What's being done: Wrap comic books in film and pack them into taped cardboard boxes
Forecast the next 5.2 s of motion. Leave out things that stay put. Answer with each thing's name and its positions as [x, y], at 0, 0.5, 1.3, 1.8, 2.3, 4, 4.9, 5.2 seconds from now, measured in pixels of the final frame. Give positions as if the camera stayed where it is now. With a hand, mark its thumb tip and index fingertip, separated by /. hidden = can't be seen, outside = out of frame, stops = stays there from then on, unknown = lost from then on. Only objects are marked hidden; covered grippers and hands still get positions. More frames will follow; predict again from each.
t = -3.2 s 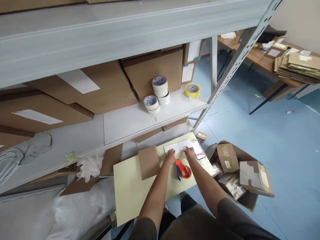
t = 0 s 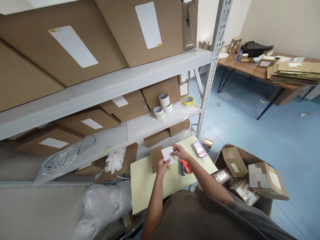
white adhesive label: [169, 155] [158, 151] [160, 149] [163, 148] [169, 156] hidden [154, 160] [160, 159]
right hand: [172, 154]/[170, 148] [169, 155]/[169, 158] [170, 153]/[171, 157] [172, 153]/[173, 156] [172, 154]/[173, 156] [114, 169]/[120, 172] [155, 164]/[158, 162] [162, 163]/[165, 158]

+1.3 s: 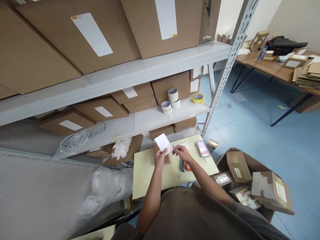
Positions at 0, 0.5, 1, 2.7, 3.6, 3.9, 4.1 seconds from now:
white adhesive label: [163, 143] [166, 142] [172, 152] hidden [156, 153] [162, 153] [163, 153]
right hand: [173, 149]/[173, 152] [174, 149]/[175, 152] [175, 150]/[175, 152] [119, 156]/[124, 159] [157, 156]/[160, 155] [164, 157]/[167, 153] [167, 157]/[170, 153]

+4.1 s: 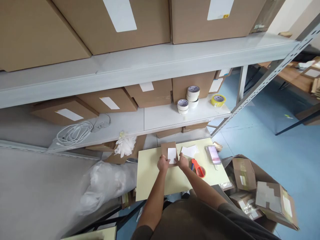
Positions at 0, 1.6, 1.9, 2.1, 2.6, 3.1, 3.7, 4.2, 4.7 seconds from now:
small taped cardboard box: [169, 154] [184, 148] [221, 164] [234, 175] [233, 190] stops
left hand: [169, 160]/[167, 158] [180, 165]/[174, 150] [220, 183]/[217, 166] [241, 195]/[236, 178] [256, 181]/[248, 172] [225, 165]/[222, 158] [175, 156]/[174, 151] [182, 170]/[181, 170] [187, 176]/[188, 173]
right hand: [176, 160]/[179, 156] [183, 168]/[187, 162] [225, 190]/[229, 184] [246, 202]/[248, 196] [289, 212]/[290, 207] [249, 173]/[246, 168] [191, 159]/[190, 153] [198, 168]/[198, 164] [194, 170]/[196, 171]

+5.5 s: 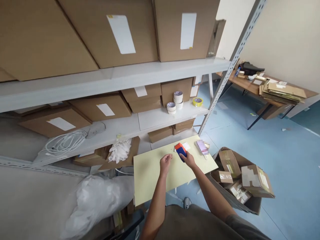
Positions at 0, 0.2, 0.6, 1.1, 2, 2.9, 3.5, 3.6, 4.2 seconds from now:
orange and blue tape dispenser: [181, 151] [172, 146] [159, 147] [155, 144] [159, 122] [158, 119] stops
left hand: [172, 155]/[172, 156] [155, 149]/[157, 148] [141, 150]/[143, 143] [137, 141]/[141, 142] [143, 141]/[133, 134] [136, 153]/[141, 158] [124, 195]/[129, 193] [116, 208]/[121, 203] outside
right hand: [181, 155]/[182, 156] [169, 152]/[172, 150] [155, 154]/[158, 152] [152, 151]/[154, 147] [159, 127]/[159, 125] [154, 129]/[152, 123] [142, 165]/[139, 156] [135, 175]/[133, 164] outside

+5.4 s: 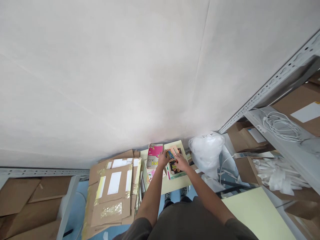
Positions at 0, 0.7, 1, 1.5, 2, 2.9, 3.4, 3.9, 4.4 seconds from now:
small orange comic book: [172, 154] [166, 158] [168, 156] [196, 172] outside outside outside outside outside
left hand: [168, 156]/[168, 150] [161, 160]/[162, 158] [162, 159]/[163, 158] [190, 176]/[190, 171] outside/[264, 230] outside outside outside outside
right hand: [176, 163]/[173, 155] [168, 163]/[166, 156] [173, 164]/[175, 155] [202, 181]/[203, 173] outside outside outside outside outside

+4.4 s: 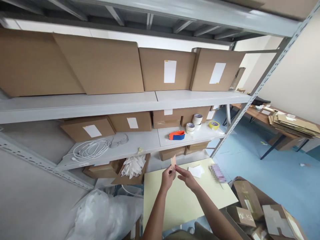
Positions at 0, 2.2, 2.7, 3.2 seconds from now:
small orange comic book: [173, 163] [163, 188] [154, 189] [150, 188]
left hand: [177, 170]/[176, 167] [165, 190]/[163, 187] [149, 192]/[148, 188] unknown
right hand: [178, 176]/[176, 168] [166, 189]/[166, 189] [162, 188]/[160, 183] [182, 169]/[179, 163]

